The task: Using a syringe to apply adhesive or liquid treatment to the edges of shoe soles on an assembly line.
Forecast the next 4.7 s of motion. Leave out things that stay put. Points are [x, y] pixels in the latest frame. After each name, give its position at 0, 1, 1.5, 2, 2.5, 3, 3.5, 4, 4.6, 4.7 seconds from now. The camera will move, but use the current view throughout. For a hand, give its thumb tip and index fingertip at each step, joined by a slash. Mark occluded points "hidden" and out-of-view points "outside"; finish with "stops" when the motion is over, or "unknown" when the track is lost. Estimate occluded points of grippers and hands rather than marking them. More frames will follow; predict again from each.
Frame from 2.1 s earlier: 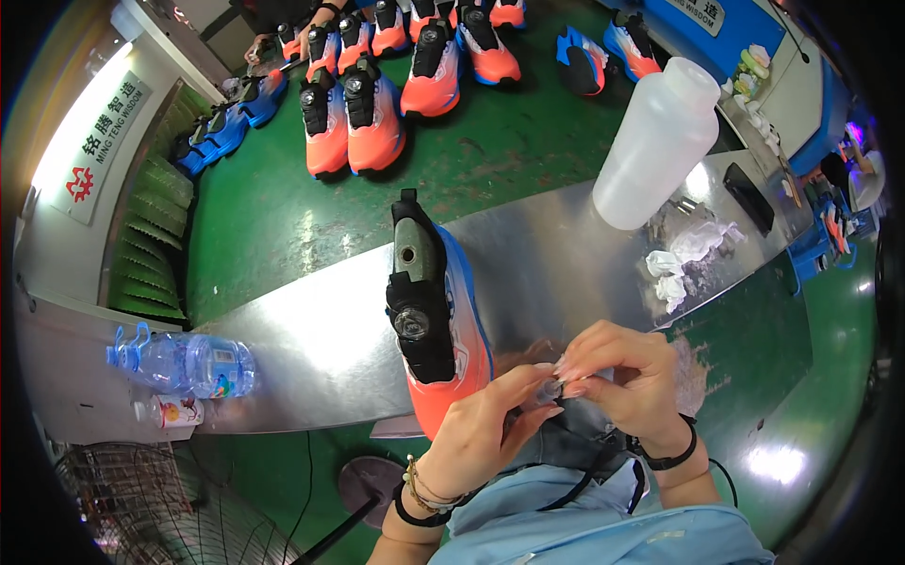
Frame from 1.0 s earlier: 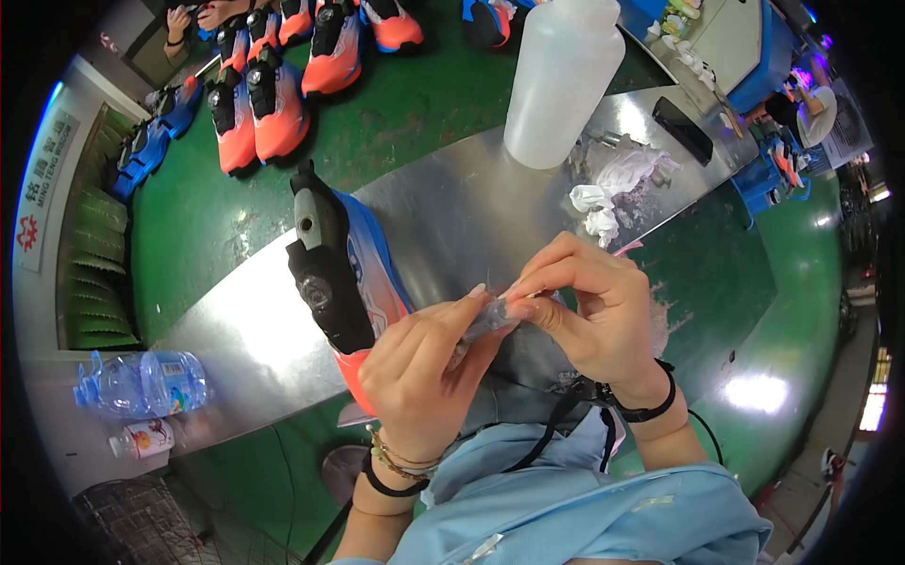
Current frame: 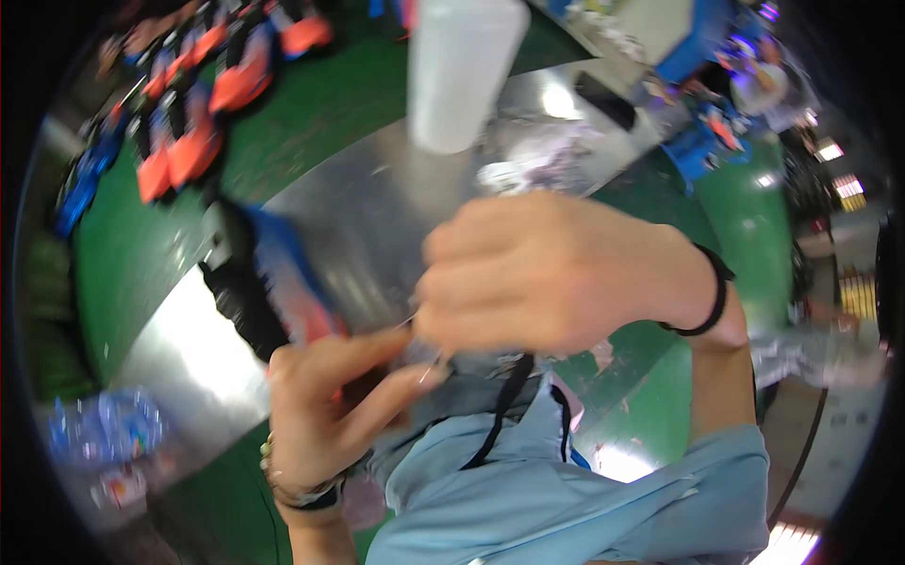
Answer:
clear syringe with yellow needle and tan pad: [421, 353] [356, 303] [322, 274] [291, 248] [303, 243] [324, 308] [360, 255] [388, 234] [307, 188] [308, 188]
left hand: [427, 374]/[411, 350] [396, 321]/[384, 278] [301, 285]/[271, 230] [268, 259]/[245, 189] [279, 258]/[262, 187] [313, 316]/[289, 303] [343, 294]/[321, 255] [373, 279]/[356, 222] [314, 208]/[284, 148] [316, 207]/[290, 145]
right hand: [475, 330]/[451, 315] [437, 299]/[427, 274] [380, 350]/[351, 372] [339, 300]/[305, 322] [343, 302]/[317, 318] [337, 303]/[318, 329] [323, 275]/[322, 319] [328, 278]/[319, 306] [313, 267]/[304, 306] [317, 269]/[308, 304]

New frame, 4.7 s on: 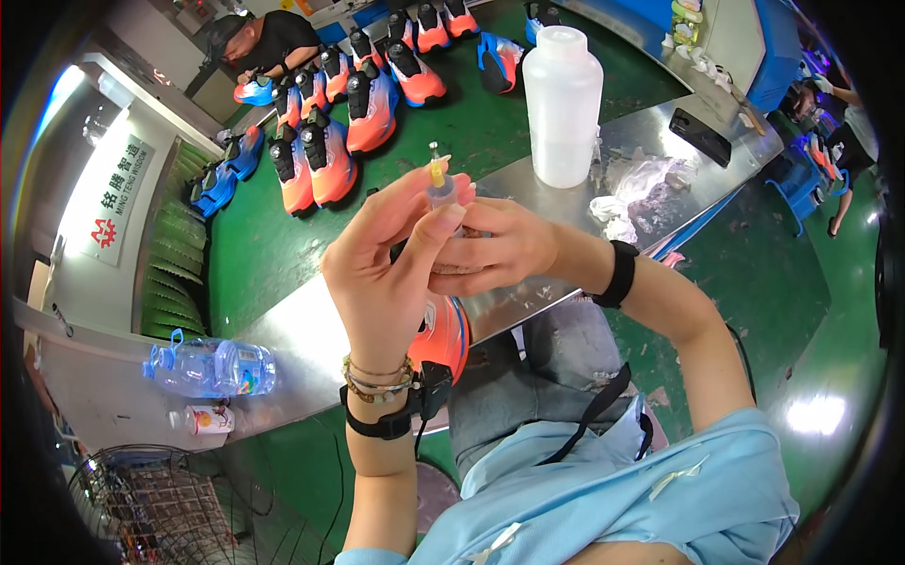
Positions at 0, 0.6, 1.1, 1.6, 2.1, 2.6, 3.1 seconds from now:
clear syringe with yellow needle and tan pad: [444, 201] [458, 200] [661, 274] [700, 237] [675, 210] [677, 238] [671, 224]
orange and blue sneaker: [436, 318] [436, 318] [436, 318] [436, 318] [436, 318] [436, 318] [415, 301]
crumpled white cloth: [648, 178] [648, 178] [648, 178] [648, 168] [639, 149] [635, 164] [635, 164]
left hand: [449, 209]/[434, 172] [462, 203]/[450, 168] [593, 242]/[581, 215] [628, 182]/[626, 174] [606, 154]/[611, 139] [448, 337]/[440, 330] [409, 368]/[423, 360]
right hand: [446, 263]/[436, 282] [465, 266]/[453, 279] [642, 304]/[654, 265] [735, 265]/[712, 247] [694, 223]/[678, 212] [685, 245]/[676, 226] [686, 223]/[671, 204]

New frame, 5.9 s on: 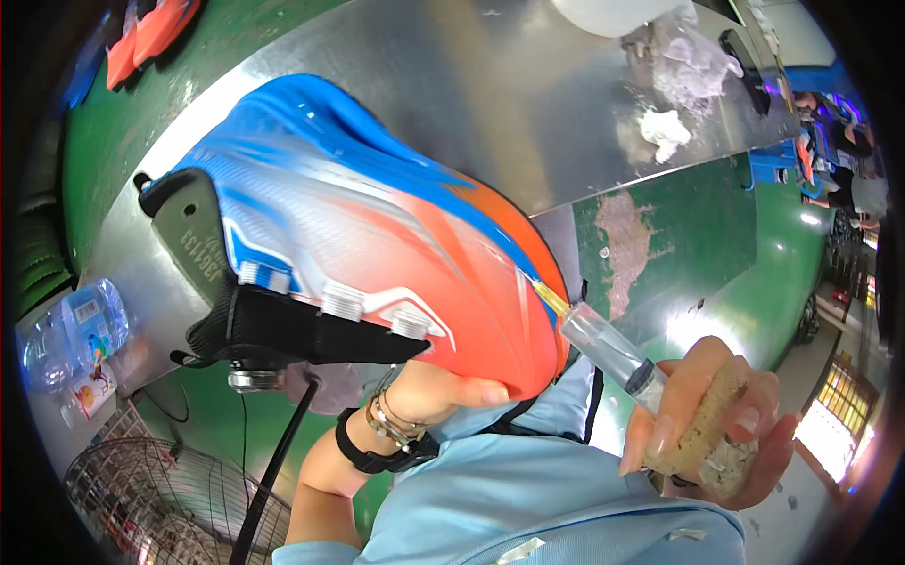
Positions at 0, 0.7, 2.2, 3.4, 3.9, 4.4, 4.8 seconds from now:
clear syringe with yellow needle and tan pad: [633, 370] [709, 361] [725, 140] outside outside [628, 11] [721, 122]
orange and blue sneaker: [361, 254] [513, 174] [377, 231] [105, 186] [44, 189] stops
left hand: [504, 405]/[509, 319] [535, 279]/[555, 172] [522, 377]/[521, 295] [215, 299]/[284, 199] [64, 191]/[78, 180] [114, 59]/[126, 67] [114, 90]/[127, 83]
right hand: [799, 414]/[714, 456] [797, 460]/[774, 476] [788, 402]/[682, 221] outside outside/[477, 6] [784, 176]/[620, 114] [797, 263]/[705, 192]

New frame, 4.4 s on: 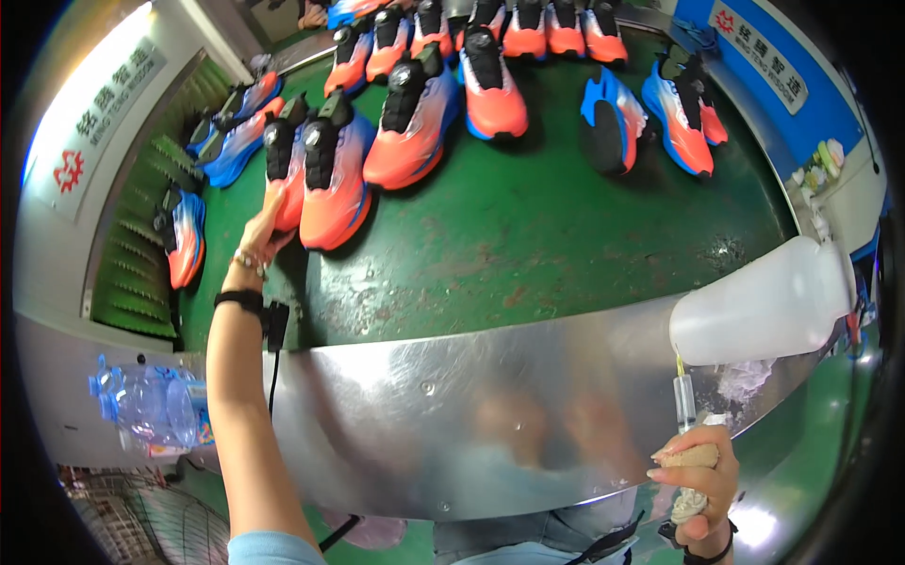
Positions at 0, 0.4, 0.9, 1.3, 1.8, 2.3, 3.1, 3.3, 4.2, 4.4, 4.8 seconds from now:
clear syringe with yellow needle and tan pad: [687, 421] [720, 465] [756, 437] [742, 432] [734, 543] outside [655, 541] [642, 538] [611, 533] [616, 525] [618, 505]
orange and blue sneaker: [287, 167] [306, 214] [402, 530] [412, 521] outside outside outside [579, 544] [422, 438] [422, 429] [443, 415]
left hand: [277, 192]/[285, 201] [285, 252]/[295, 246] outside/[358, 563] [266, 504]/[259, 473] outside/[507, 520] outside/[610, 526] outside/[509, 380] [468, 551]/[450, 349] [289, 285]/[332, 261] [308, 277]/[345, 264] [315, 347]/[343, 334]
right hand: [699, 536]/[658, 477] [726, 543]/[697, 500] [783, 448]/[776, 425] [776, 438]/[761, 418] unknown

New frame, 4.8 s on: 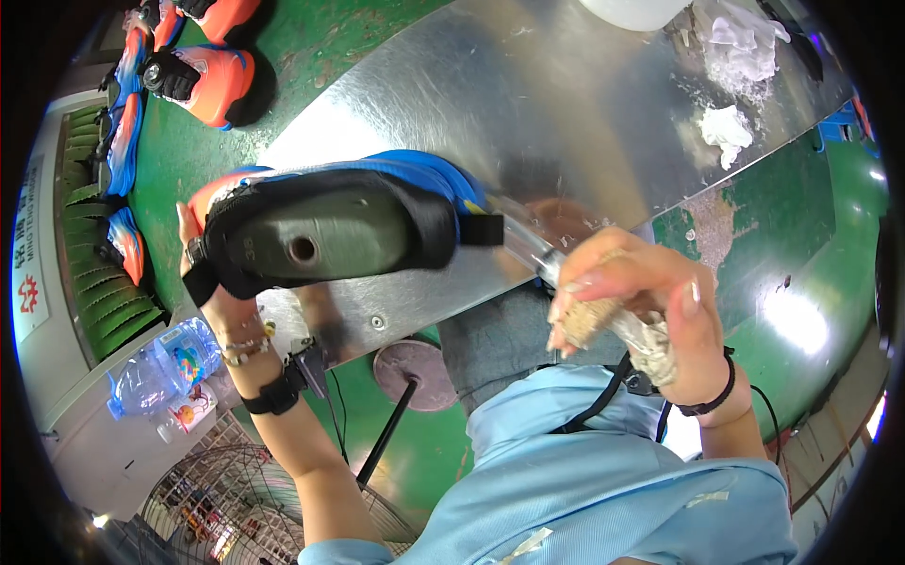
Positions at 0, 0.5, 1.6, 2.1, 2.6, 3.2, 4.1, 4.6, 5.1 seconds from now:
clear syringe with yellow needle and tan pad: [554, 268] [491, 264] [571, 443] [713, 425] [726, 397] [690, 380] [842, 217] [798, 161] [794, 167]
orange and blue sneaker: [332, 223] [357, 260] [396, 286] [428, 252] [421, 215] [387, 159] [123, 198] [124, 212] [124, 212]
orange and blue sneaker: [202, 82] [202, 82] [202, 82] [202, 82] [202, 82] [202, 82] [202, 82] [191, 87] [206, 187]
left hand: [190, 228]/[214, 201] [302, 391]/[320, 372] [454, 415]/[490, 324] [526, 350]/[563, 200] [530, 278]/[554, 127] [520, 164]/[563, 140] [117, 215]/[143, 189] [190, 112]/[236, 105] [222, 295]/[226, 259]
right hand: [710, 283]/[566, 293] [682, 240]/[522, 241] [797, 454]/[621, 488] unknown

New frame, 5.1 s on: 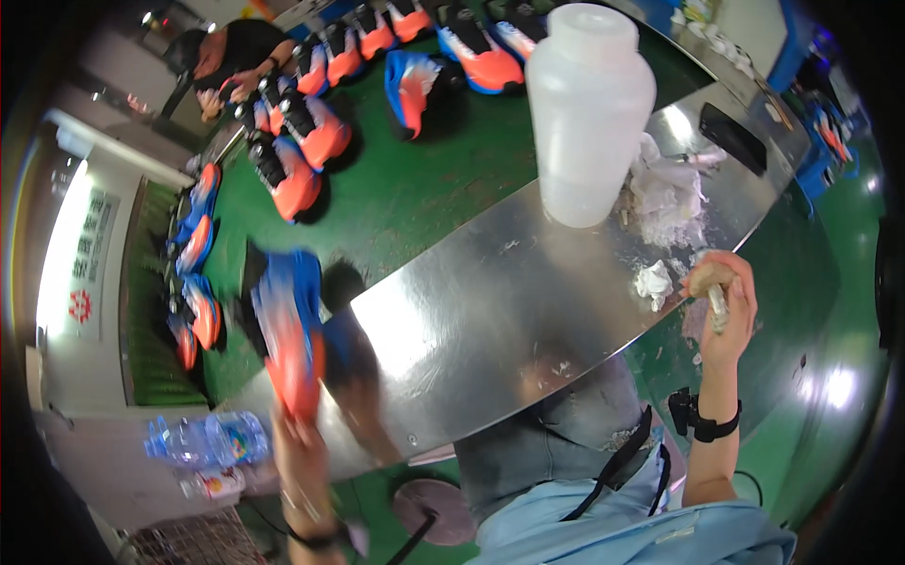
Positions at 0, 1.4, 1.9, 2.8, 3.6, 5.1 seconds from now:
clear syringe with yellow needle and tan pad: [710, 280] [631, 387] [585, 352] [494, 356] [499, 346] [557, 437]
orange and blue sneaker: [287, 328] [335, 410] [351, 351] [357, 318] [364, 333] [431, 385]
left hand: [283, 405]/[288, 380] [439, 474]/[361, 277] [364, 405]/[311, 220] [239, 224]/[260, 188] [260, 297]/[272, 288] [466, 467]/[502, 407]
right hand: [741, 281]/[717, 252] [840, 393]/[790, 449] [777, 290]/[754, 402] [625, 328]/[527, 344] [573, 334]/[512, 342] [686, 418]/[619, 420]

